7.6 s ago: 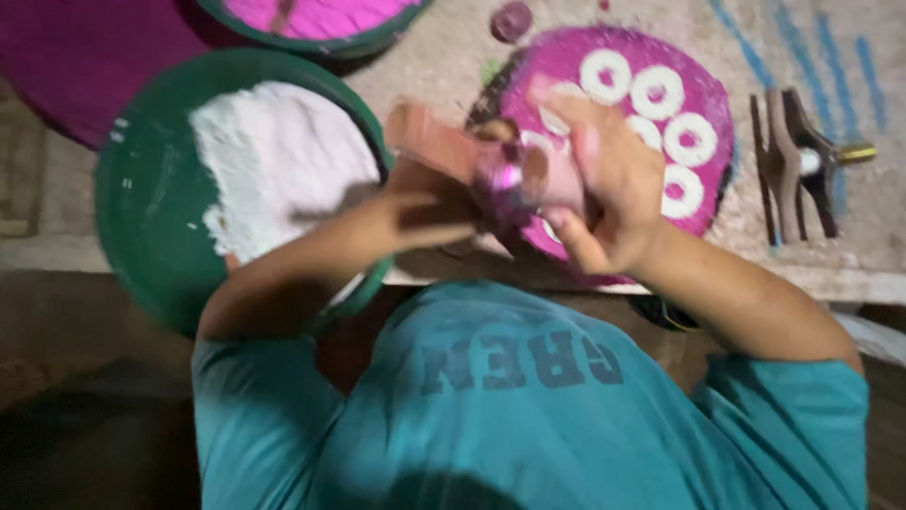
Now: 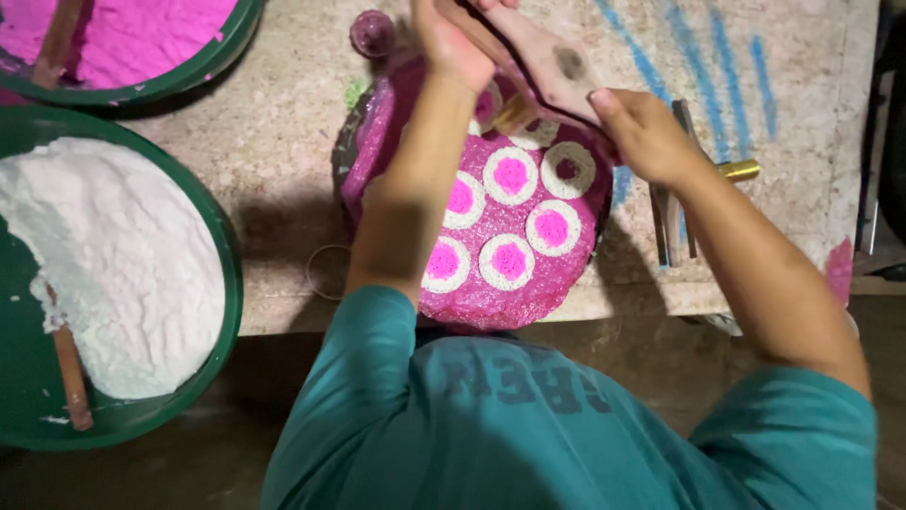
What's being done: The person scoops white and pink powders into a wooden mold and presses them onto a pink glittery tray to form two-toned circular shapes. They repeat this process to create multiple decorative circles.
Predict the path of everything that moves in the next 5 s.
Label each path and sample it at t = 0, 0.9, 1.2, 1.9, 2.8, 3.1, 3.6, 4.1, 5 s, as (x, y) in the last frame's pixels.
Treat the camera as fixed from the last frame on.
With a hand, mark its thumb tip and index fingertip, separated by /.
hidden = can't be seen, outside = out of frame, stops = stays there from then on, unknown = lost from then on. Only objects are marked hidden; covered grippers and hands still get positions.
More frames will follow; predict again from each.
wooden press mold with brass tube: (515, 93) (529, 101) (574, 125) (587, 122) (727, 218) (749, 244) (751, 263) (701, 256) (305, 292)
wooden press handle with white plunger: (556, 68) (563, 84) (603, 103) (618, 105) (710, 231) (729, 249) (727, 261) (616, 279) (340, 326)
left hand: outside outside/(478, 7) (515, 13)/(524, 30) (523, 11)/(554, 19) (733, 293)/(783, 247) (778, 352)/(832, 324) (800, 380)/(828, 386) (745, 399)/(766, 389) (362, 391)/(363, 387)
right hand: (599, 95)/(601, 139) (598, 113)/(600, 148) (634, 130)/(640, 152) (649, 132)/(644, 157) (700, 243)/(666, 295) (702, 260)/(682, 328) (694, 266)/(677, 331) (659, 263)/(649, 327) (405, 371)/(420, 319)

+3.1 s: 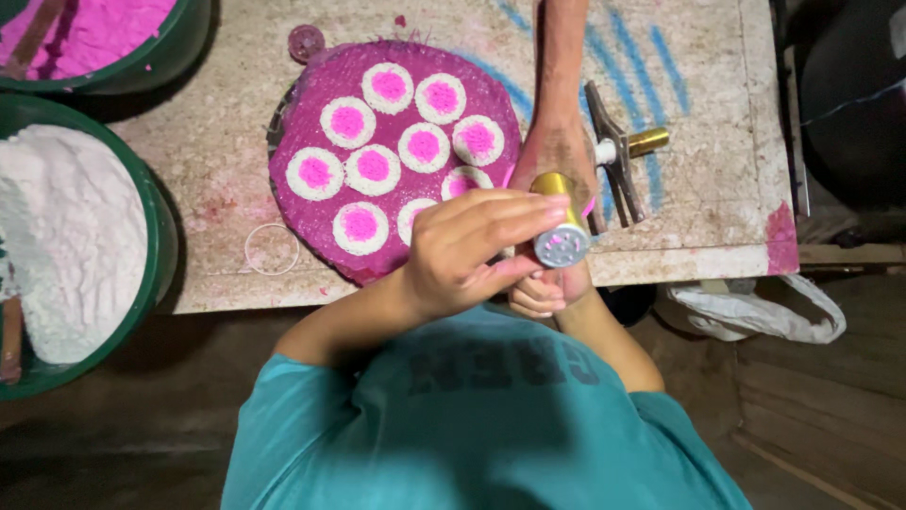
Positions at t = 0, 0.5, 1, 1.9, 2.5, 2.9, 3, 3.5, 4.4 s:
wooden press mold with brass tube: (556, 176) (557, 192) (512, 190) (151, 238) (15, 365) outside outside (113, 138) (32, 145)
wooden press handle with white plunger: (585, 198) (586, 211) (460, 228) (182, 267) (109, 353) (108, 144) (75, 99) outside outside
left hand: (547, 258)/(553, 211) (556, 277)/(539, 263) (520, 306)/(515, 284) (184, 316)/(178, 309) (26, 360)/(50, 324) outside outside/(16, 165) (147, 162)/(152, 148) (78, 173)/(93, 159)
right hand: (566, 214)/(551, 281) (561, 220)/(549, 285) (524, 219)/(519, 282) (233, 304)/(276, 272) (117, 349)/(157, 324) (133, 74)/(115, 71) (90, 15)/(67, 20) (46, 82)/outside outside

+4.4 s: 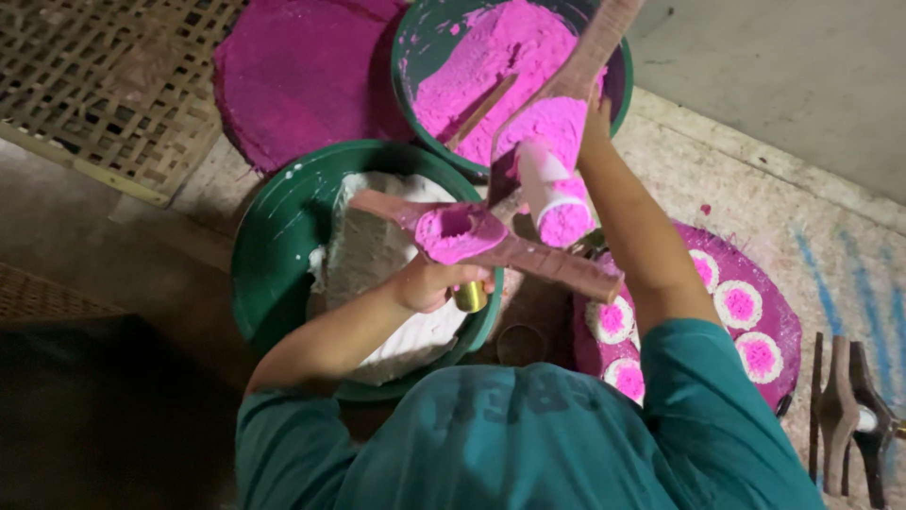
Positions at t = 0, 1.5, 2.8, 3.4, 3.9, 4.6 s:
wooden press mold with brass tube: (460, 234) (435, 393) (284, 475) (250, 378) (264, 329) (281, 331)
wooden press handle with white plunger: (541, 142) (493, 302) (178, 426) (166, 299) (209, 237) (245, 240)
flat wooden spatula with pink paste: (481, 111) hidden hidden (535, 159) (547, 172) (569, 261)
left hand: (480, 272)/(493, 264) (451, 330)/(422, 296) (294, 417)/(266, 411) (287, 341)/(268, 328) (300, 299)/(287, 282) (294, 299)/(266, 273)
right hand: (548, 117)/(558, 77) (667, 352)/(660, 340) (501, 132)/(505, 123) (552, 177)/(549, 155) (572, 194)/(550, 155) (652, 294)/(626, 240)

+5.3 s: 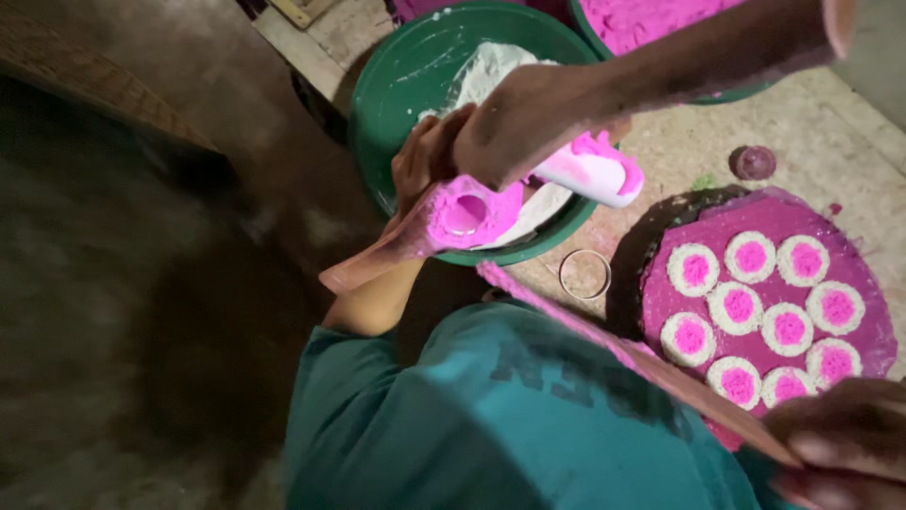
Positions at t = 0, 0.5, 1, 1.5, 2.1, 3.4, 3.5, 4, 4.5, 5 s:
wooden press mold with brass tube: (466, 215) (482, 216) (482, 210) (486, 206) (480, 212) (485, 212) (510, 210) (559, 229) (499, 176) (398, 92)
wooden press handle with white plunger: (527, 130) (551, 146) (550, 133) (549, 126) (534, 128) (561, 113) (613, 130) (776, 241) (572, 102) outside
flat wooden spatula with pink paste: (644, 364) (584, 336) (579, 343) (556, 343) (641, 333) (753, 67) (753, 67) (753, 67) (753, 67) (771, 110)
left hand: (491, 154)/(460, 110) (496, 167)/(493, 119) (499, 164)/(492, 111) (497, 160)/(490, 109) (505, 162)/(485, 114) (533, 226)/(546, 193) (552, 255)/(576, 233) (576, 266)/(591, 238) (514, 211)/(517, 214) (430, 118)/(432, 112)
right hand: (789, 397)/(798, 364) (547, 325)/(548, 304) (548, 329)/(542, 307) (538, 326)/(532, 306) (510, 201)/(503, 188) (817, 70)/(883, 9) (797, 130)/(877, 61) (761, 277)/outside (655, 80)/(671, 25) (793, 121)/(793, 123)

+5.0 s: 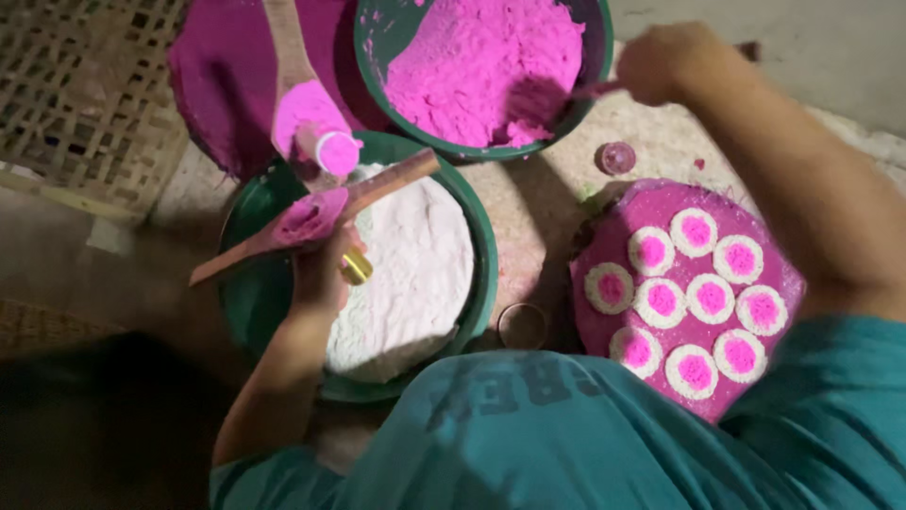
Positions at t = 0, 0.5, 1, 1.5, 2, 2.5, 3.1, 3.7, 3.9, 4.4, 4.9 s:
wooden press mold with brass tube: (309, 218) (289, 184) (252, 195) (328, 102) (502, 117) (495, 65) (499, 61) (503, 124) (531, 128) (526, 128) (503, 94)
wooden press handle with white plunger: (311, 127) (289, 77) (208, 73) (310, 17) (543, 48) outside outside (554, 69) (595, 67) (596, 63) outside
flat wooden spatula with pink paste: (623, 85) (566, 123) (492, 79) (584, 71) (649, 100) (578, 106) (578, 124) (743, 141) (727, 105) (705, 123) (589, 83)
left hand: (348, 226)/(347, 219) (337, 196)/(333, 185) (302, 203)/(303, 197) (364, 99)/(325, 80) (520, 114)/(521, 66) (519, 74)/(493, 11) (521, 48)/outside (512, 136)/(509, 109) (545, 144)/(543, 94) (545, 141)/(547, 92) (529, 90)/(512, 38)
right hand: (642, 88)/(644, 88) (574, 119)/(563, 123) (490, 93)/(482, 73) (607, 86)/(576, 70) (586, 106)/(580, 98) (586, 131)/(573, 81) (592, 154)/(584, 120) (681, 158)/(666, 130) (639, 136)/(633, 130) (618, 147)/(619, 132) (615, 134)/(602, 70)

